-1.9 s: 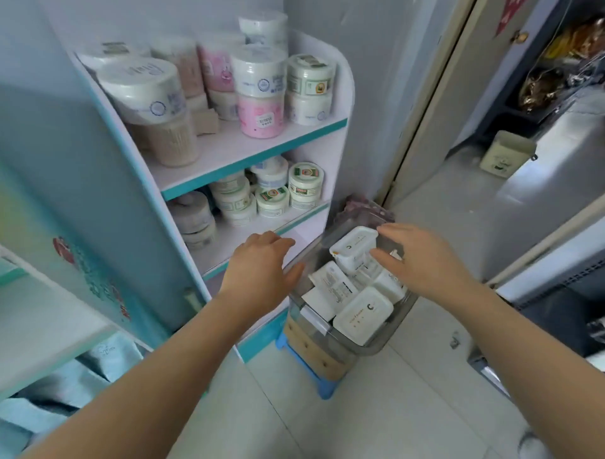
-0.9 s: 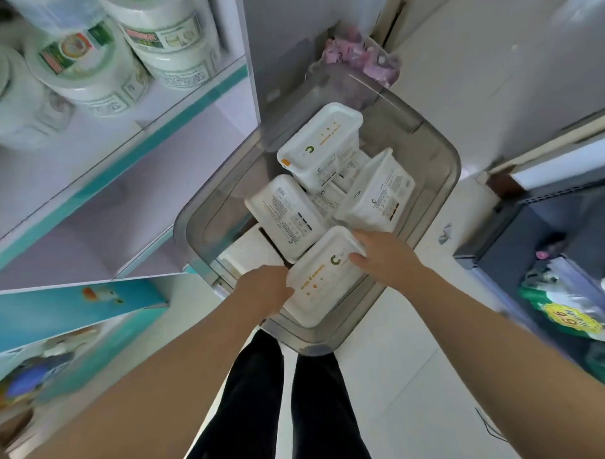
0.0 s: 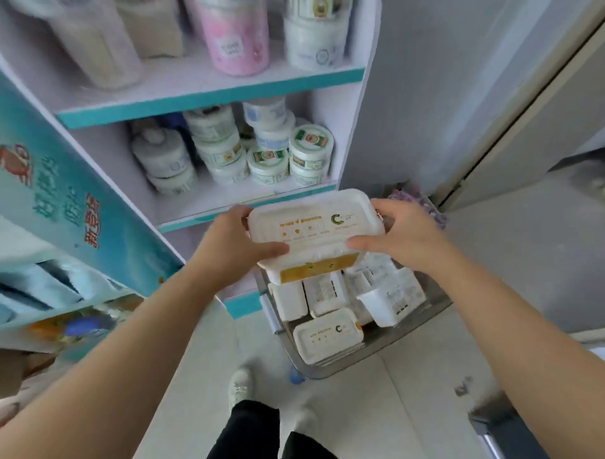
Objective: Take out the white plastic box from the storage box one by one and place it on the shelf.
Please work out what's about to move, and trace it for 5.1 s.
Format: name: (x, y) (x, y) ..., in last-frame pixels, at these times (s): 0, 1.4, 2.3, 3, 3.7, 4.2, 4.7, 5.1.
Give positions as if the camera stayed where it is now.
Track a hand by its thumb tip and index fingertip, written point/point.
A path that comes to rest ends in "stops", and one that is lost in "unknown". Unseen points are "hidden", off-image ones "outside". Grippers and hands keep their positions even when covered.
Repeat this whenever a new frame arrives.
white plastic box with orange label: (316, 234) outside outside outside stops
white plastic box with orange label: (365, 251) (365, 251) (365, 251) (365, 251) (365, 251) (365, 251) (364, 251) (365, 229)
left hand: (289, 248)/(268, 219) outside outside outside (325, 241)/(318, 234) (354, 252)/(345, 243) (359, 264)/(341, 244) (359, 249)/(336, 221)
right hand: (349, 246)/(348, 215) outside outside (72, 159)/(112, 130) (401, 254)/(413, 246) (393, 243)/(398, 235) (382, 246)/(393, 234) (391, 231)/(405, 208)

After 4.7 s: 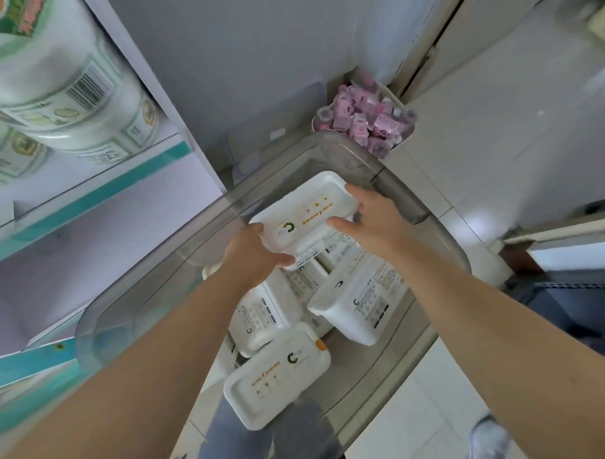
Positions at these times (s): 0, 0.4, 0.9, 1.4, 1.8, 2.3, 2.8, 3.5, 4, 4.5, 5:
white plastic box with orange label: (304, 216) (279, 222) hidden hidden hidden hidden hidden hidden hidden hidden hidden
left hand: (295, 260)/(261, 224) (259, 323)/(193, 245) unknown
right hand: (328, 219)/(344, 186) (329, 264)/(357, 169) unknown

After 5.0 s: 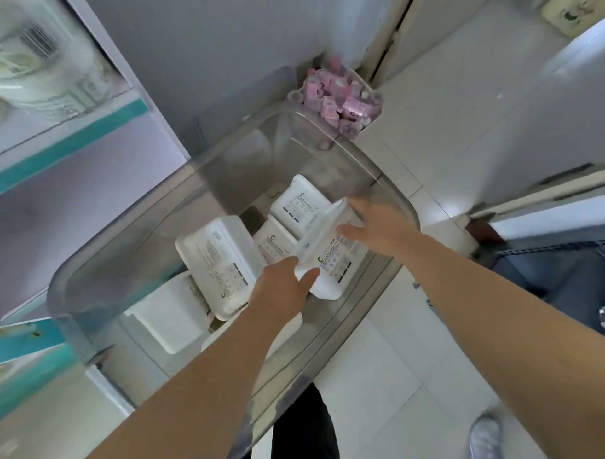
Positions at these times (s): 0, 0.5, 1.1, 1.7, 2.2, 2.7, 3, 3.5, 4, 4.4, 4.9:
left hand: (316, 267)/(297, 260) (288, 262)/(289, 259) unknown
right hand: (337, 226)/(343, 201) (319, 233)/(322, 214) unknown

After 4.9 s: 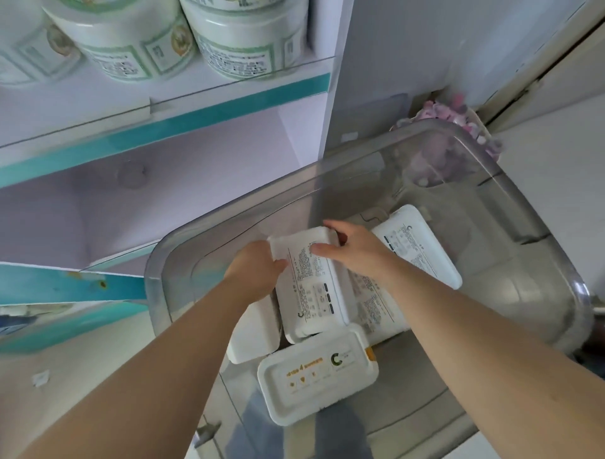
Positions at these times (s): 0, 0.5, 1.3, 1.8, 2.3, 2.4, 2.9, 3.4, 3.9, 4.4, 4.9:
white plastic box with orange label: (312, 282) (335, 275) hidden hidden outside outside outside stops
white plastic box with orange label: (253, 331) (253, 331) (253, 331) (253, 331) (253, 331) (253, 331) (253, 331) (253, 331) (253, 331) (253, 331) (258, 313)
left hand: (284, 260)/(280, 258) (310, 305)/(300, 291) unknown
right hand: (305, 248)/(320, 219) (369, 239)/(365, 190) unknown

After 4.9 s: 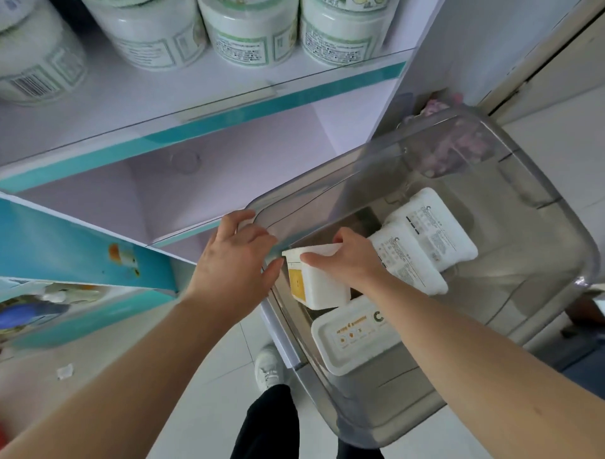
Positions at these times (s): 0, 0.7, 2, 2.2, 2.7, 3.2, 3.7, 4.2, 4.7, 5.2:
white plastic box with orange label: (317, 276) (393, 280) outside outside outside outside outside outside hidden hidden
left hand: (278, 262)/(272, 245) (329, 279)/(295, 229) unknown
right hand: (302, 254)/(329, 239) (480, 253)/(481, 199) unknown

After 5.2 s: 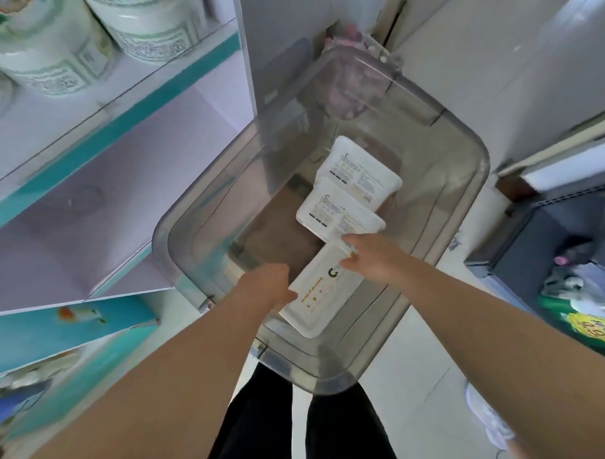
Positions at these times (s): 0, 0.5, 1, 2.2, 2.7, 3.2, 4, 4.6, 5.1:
white plastic box with orange label: (321, 289) (321, 283) (286, 213) (224, 270) (194, 294) (149, 317) outside hidden hidden
left hand: (297, 292)/(285, 280) (298, 300)/(285, 281) (280, 252)/(223, 213) (184, 281)/(141, 234) (131, 308)/(95, 268) (82, 343)/(42, 305) outside unknown
right hand: (340, 259)/(343, 233) (339, 260)/(332, 228) (332, 220)/(302, 128) (285, 294)/(275, 219) (267, 306)/(243, 234) (234, 317)/(197, 236) (115, 355)/(24, 243) unknown

